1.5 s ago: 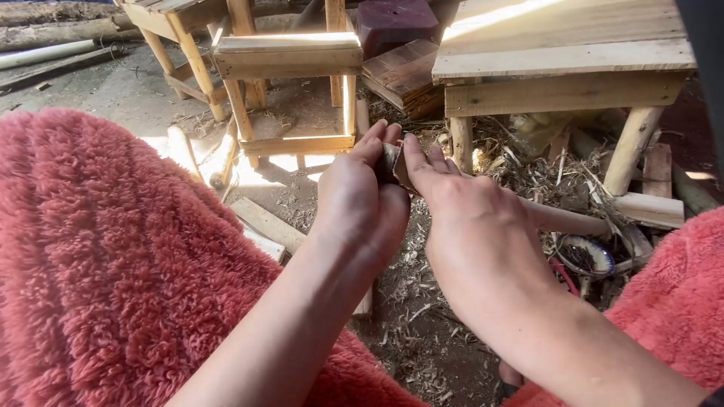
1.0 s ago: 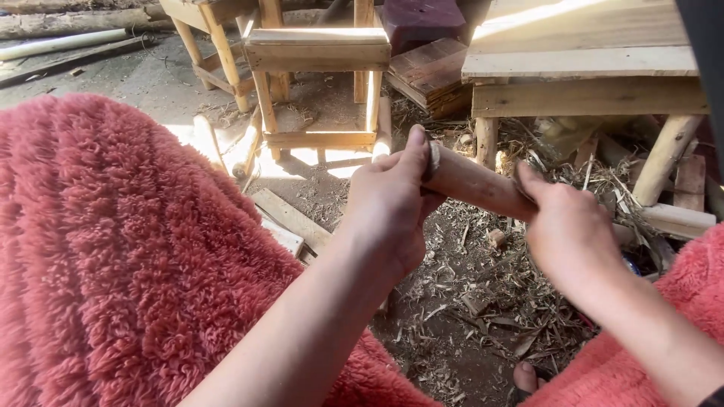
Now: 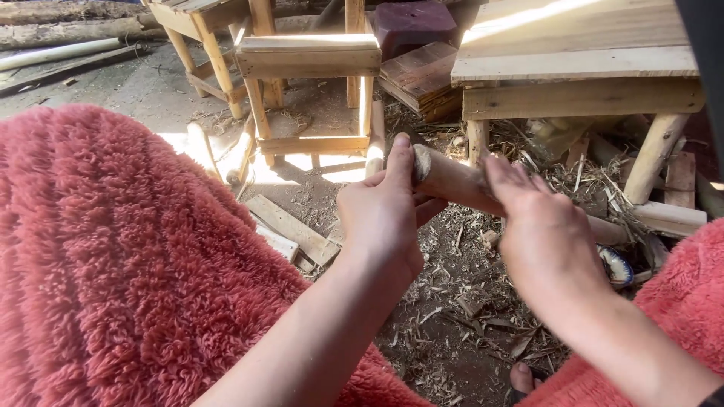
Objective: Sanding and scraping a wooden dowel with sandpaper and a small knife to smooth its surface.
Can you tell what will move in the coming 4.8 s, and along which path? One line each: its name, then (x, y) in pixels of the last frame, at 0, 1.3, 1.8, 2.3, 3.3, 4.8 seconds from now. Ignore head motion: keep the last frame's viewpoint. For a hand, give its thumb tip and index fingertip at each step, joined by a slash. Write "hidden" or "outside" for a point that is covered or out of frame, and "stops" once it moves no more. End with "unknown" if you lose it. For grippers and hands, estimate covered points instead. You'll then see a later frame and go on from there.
long peeled wooden dowel: (498, 198) (500, 195) (499, 196) (498, 201) (515, 190) (517, 198)
dark red sandpaper piece: (484, 179) (482, 173) (476, 178) (528, 203) (480, 144) (519, 180)
left hand: (400, 140)/(423, 166) (429, 135)/(439, 169) (430, 147)/(429, 147) (422, 156)/(405, 147) (447, 139)/(447, 117) (444, 156)/(433, 140)
right hand: (532, 211)/(491, 161) (523, 206)/(482, 151) (511, 214)/(478, 146) (553, 232)/(526, 182) (526, 191)/(486, 130) (544, 215)/(511, 172)

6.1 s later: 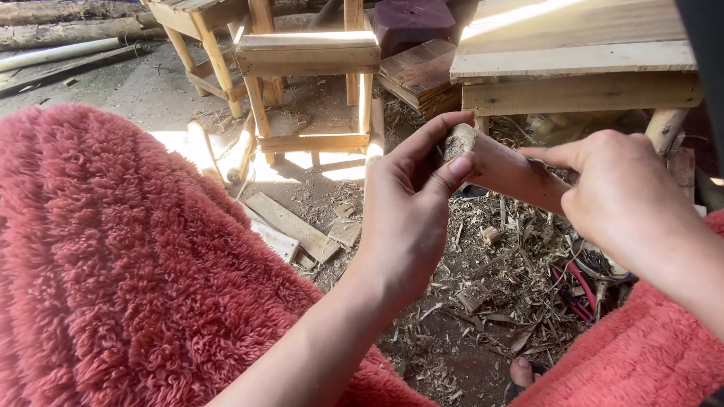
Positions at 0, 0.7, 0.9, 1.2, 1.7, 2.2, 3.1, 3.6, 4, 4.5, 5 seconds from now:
long peeled wooden dowel: (541, 188) (543, 190) (543, 187) (541, 185) (539, 185) (529, 179) (532, 162) (537, 155) (547, 155) (541, 155) (534, 151)
dark red sandpaper piece: (543, 167) (556, 176) (536, 168) (532, 169) (541, 172) (523, 152) (484, 136) (537, 131) (533, 128) (566, 145) (535, 143)
left hand: (470, 161)/(476, 109) (471, 167)/(485, 113) (470, 164)/(480, 108) (468, 160)/(474, 105) (469, 159)/(474, 108) (464, 153)/(466, 106) (449, 136)/(434, 113) (454, 130)/(438, 105) (479, 132)/(455, 97) (478, 128)/(460, 95) (475, 126)/(454, 98)
right hand: (580, 197)/(529, 155) (585, 201)/(547, 169) (587, 204)/(531, 146) (591, 211)/(530, 152) (585, 203)/(536, 152) (560, 191)/(522, 137) (516, 177)/(494, 121) (582, 178)/(544, 109) (576, 158)/(532, 102) (587, 175)/(571, 138) (550, 180)/(531, 139)

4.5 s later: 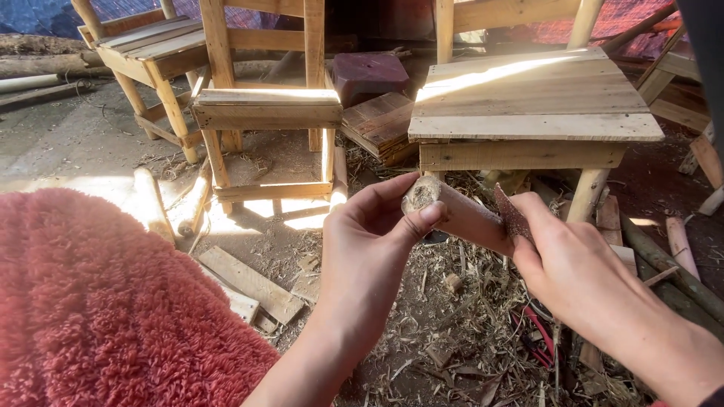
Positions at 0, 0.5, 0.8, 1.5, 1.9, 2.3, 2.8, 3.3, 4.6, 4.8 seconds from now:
long peeled wooden dowel: (493, 232) (487, 229) (483, 229) (481, 232) (478, 233) (474, 231) (480, 231) (477, 232) (475, 232) (480, 234)
dark red sandpaper piece: (512, 217) (487, 218) (477, 212) (479, 214) (470, 215) (449, 214) (481, 216) (453, 214) (474, 225) (498, 226)
left hand: (440, 217)/(423, 178) (438, 214)/(417, 179) (436, 217)/(417, 178) (431, 218)/(412, 184) (433, 220)/(412, 184) (424, 215)/(406, 185) (435, 225)/(415, 189) (421, 218)/(408, 188) (409, 222)/(410, 184) (412, 218)/(408, 181)
right hand: (532, 246)/(516, 210) (503, 252)/(484, 213) (503, 243)/(483, 204) (496, 239)/(479, 198) (489, 243)/(468, 202) (469, 248)/(454, 197) (494, 243)/(486, 212) (476, 243)/(465, 206) (501, 258)/(487, 221) (518, 251)/(507, 223)

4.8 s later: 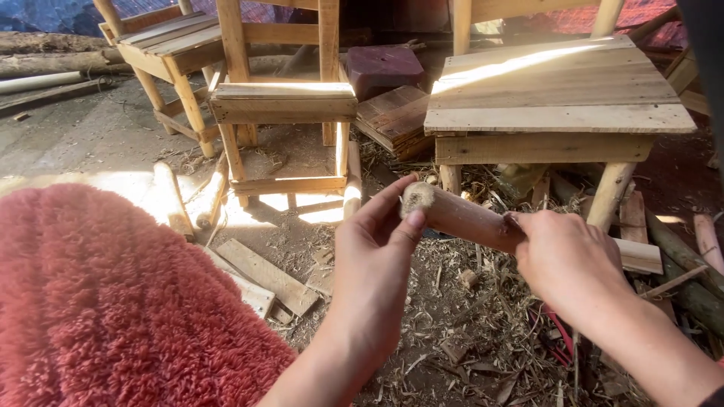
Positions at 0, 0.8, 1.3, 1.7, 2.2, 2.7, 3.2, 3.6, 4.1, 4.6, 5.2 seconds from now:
long peeled wooden dowel: (492, 230) (492, 234) (493, 232) (500, 236) (501, 230) (503, 236) (504, 235) (504, 236) (495, 243) (487, 242) (487, 246)
dark red sandpaper piece: (510, 222) (509, 229) (508, 227) (521, 226) (514, 224) (519, 229) (517, 223) (521, 225) (480, 224) (491, 233) (503, 242)
left hand: (422, 213)/(418, 175) (425, 222)/(418, 177) (425, 217)/(418, 173) (437, 222)/(428, 176) (434, 218)/(421, 184) (435, 226)/(425, 187) (434, 221)/(425, 185) (437, 225)/(428, 185) (438, 217)/(427, 170) (424, 210)/(424, 181) (405, 204)/(415, 189)
right hand: (531, 246)/(519, 218) (531, 249)/(520, 222) (543, 241)/(517, 215) (549, 242)/(528, 217) (550, 256)/(519, 215) (552, 270)/(520, 221) (547, 267)/(518, 218) (548, 265)/(515, 223) (521, 272)/(487, 218) (517, 256)/(498, 218) (523, 267)/(512, 234)

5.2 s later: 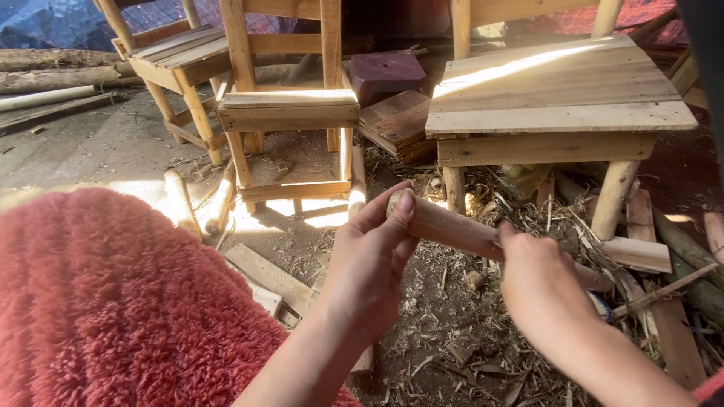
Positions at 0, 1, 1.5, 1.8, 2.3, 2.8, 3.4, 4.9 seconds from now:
long peeled wooden dowel: (484, 241) (466, 246) (471, 263) (469, 261) (452, 253) (456, 249) (452, 245) (453, 243)
dark red sandpaper piece: (500, 237) (488, 250) (461, 233) (446, 230) (441, 222) (443, 222) (452, 219) (452, 220)
left hand: (401, 201)/(413, 187) (350, 213)/(361, 243) (392, 274)/(340, 275) (399, 284)/(381, 265) (333, 217)/(328, 247) (380, 245)/(385, 238) (278, 182)/(297, 185) (335, 206)/(359, 229)
right hand: (520, 261)/(510, 229) (509, 252)/(502, 246) (479, 234)/(470, 246) (467, 234)/(458, 244) (459, 221)/(448, 226) (459, 227)/(450, 229) (468, 224)/(458, 220) (467, 219)/(461, 221)

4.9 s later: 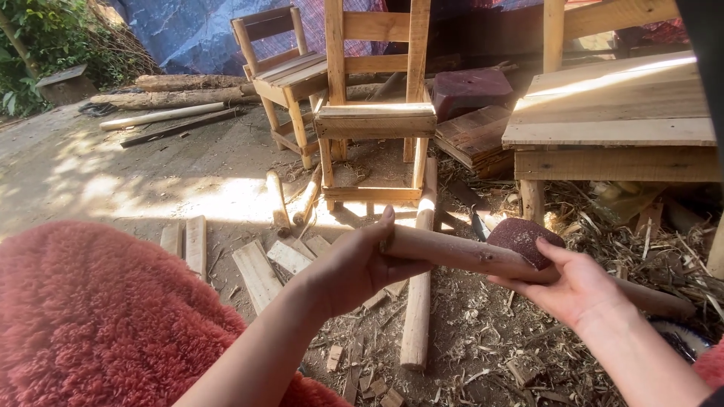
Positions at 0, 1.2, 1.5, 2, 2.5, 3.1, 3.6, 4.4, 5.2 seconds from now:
long peeled wooden dowel: (520, 267) (538, 245) (544, 249) (543, 252) (548, 252) (555, 253) (555, 254) (563, 260) (564, 260)
dark red sandpaper piece: (524, 242) (428, 195) (428, 206) (422, 208) hidden hidden (508, 214) (506, 214) (496, 209)
left hand: (395, 213)/(417, 238) (403, 182)/(450, 209) (407, 183)/(445, 208) (409, 191)/(448, 219) (426, 186)/(443, 215) (430, 192)/(460, 219) (437, 190)/(462, 221) (448, 193)/(467, 219) (454, 195)/(476, 219)
right hand: (542, 243)/(535, 244) (488, 240)/(438, 181) (489, 249)/(436, 183) (486, 247)/(431, 185) (527, 260)/(492, 194) (538, 265)/(496, 199) (536, 256)/(509, 202) (535, 259)/(510, 200) (520, 254)/(501, 195)

